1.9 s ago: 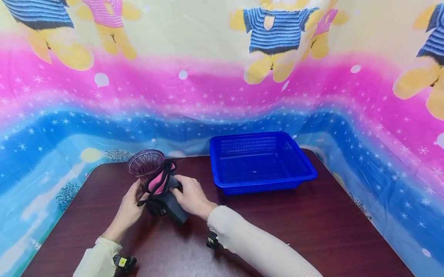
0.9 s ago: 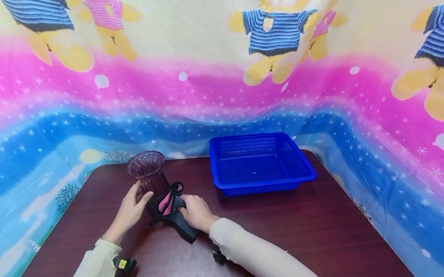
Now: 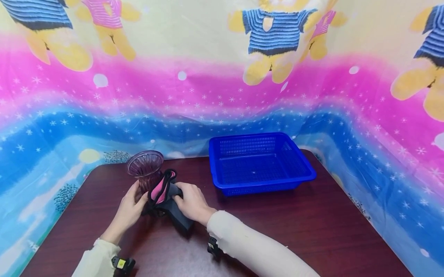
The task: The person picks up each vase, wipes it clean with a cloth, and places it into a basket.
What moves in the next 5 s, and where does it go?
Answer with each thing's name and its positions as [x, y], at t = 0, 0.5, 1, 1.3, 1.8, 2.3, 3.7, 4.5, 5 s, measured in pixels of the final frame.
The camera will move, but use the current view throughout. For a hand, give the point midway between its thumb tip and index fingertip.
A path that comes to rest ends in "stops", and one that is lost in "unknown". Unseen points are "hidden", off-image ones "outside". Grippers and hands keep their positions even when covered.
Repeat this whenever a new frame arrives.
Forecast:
dark gray and pink cloth: [168, 199] [164, 192] [167, 197] [170, 205] [172, 210] stops
right hand: [174, 193] [169, 187] [173, 193] [176, 198] [180, 205] stops

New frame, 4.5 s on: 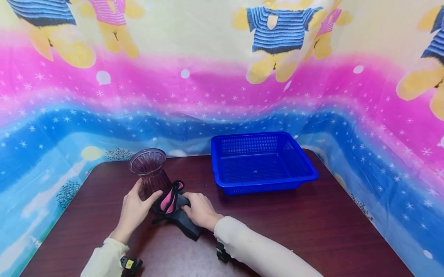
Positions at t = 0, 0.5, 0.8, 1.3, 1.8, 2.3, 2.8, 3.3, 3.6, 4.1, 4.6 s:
dark gray and pink cloth: [176, 209] [176, 209] [176, 209] [175, 209] [173, 202] [167, 190] [169, 195] [174, 205] [175, 209] [175, 211] [173, 203]
right hand: [183, 203] [183, 203] [184, 203] [182, 203] [180, 195] [173, 185] [175, 190] [181, 201] [182, 204] [183, 208] [180, 196]

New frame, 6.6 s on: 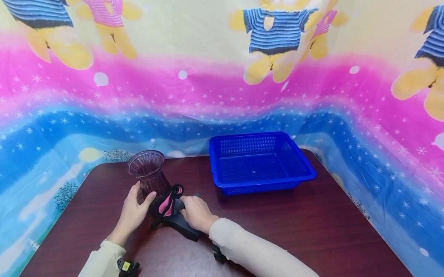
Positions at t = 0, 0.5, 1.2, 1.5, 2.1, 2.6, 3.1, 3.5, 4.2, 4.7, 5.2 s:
dark gray and pink cloth: [173, 212] [173, 211] [165, 191] [165, 191] [170, 202] [173, 209] [173, 209] [171, 201] [165, 190] [167, 196] [172, 207]
right hand: [182, 209] [180, 205] [173, 186] [172, 187] [177, 196] [182, 205] [181, 204] [178, 196] [172, 185] [174, 192] [180, 202]

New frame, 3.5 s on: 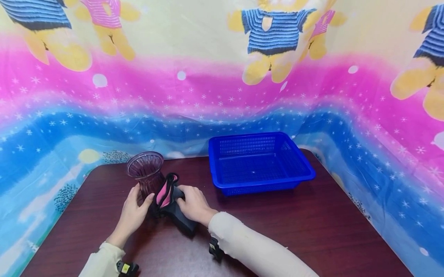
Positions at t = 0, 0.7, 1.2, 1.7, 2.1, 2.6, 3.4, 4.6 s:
dark gray and pink cloth: [171, 202] [164, 191] [166, 197] [171, 208] [174, 211] [173, 209] [164, 192] [170, 205]
right hand: [177, 196] [171, 186] [174, 193] [179, 203] [181, 210] [180, 204] [172, 187] [178, 201]

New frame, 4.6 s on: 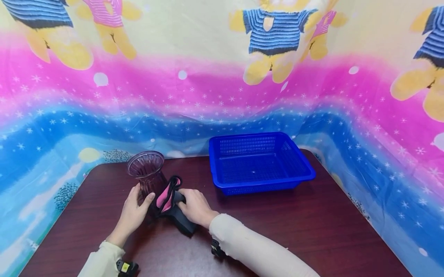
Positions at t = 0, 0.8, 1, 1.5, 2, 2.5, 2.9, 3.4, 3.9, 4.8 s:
dark gray and pink cloth: [171, 205] [174, 210] [173, 207] [167, 194] [165, 191] [171, 203] [173, 208] stops
right hand: [178, 200] [181, 204] [180, 201] [173, 188] [171, 187] [177, 198] [181, 204] stops

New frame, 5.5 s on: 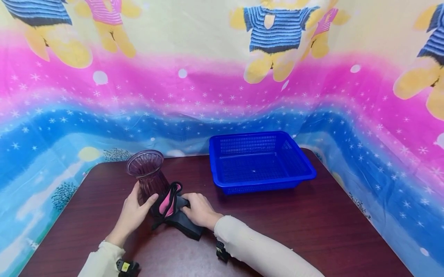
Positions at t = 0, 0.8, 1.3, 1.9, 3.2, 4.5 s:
dark gray and pink cloth: [174, 211] [171, 205] [164, 191] [164, 195] [172, 213] [166, 191]
right hand: [181, 207] [178, 199] [171, 186] [172, 191] [181, 211] [172, 186]

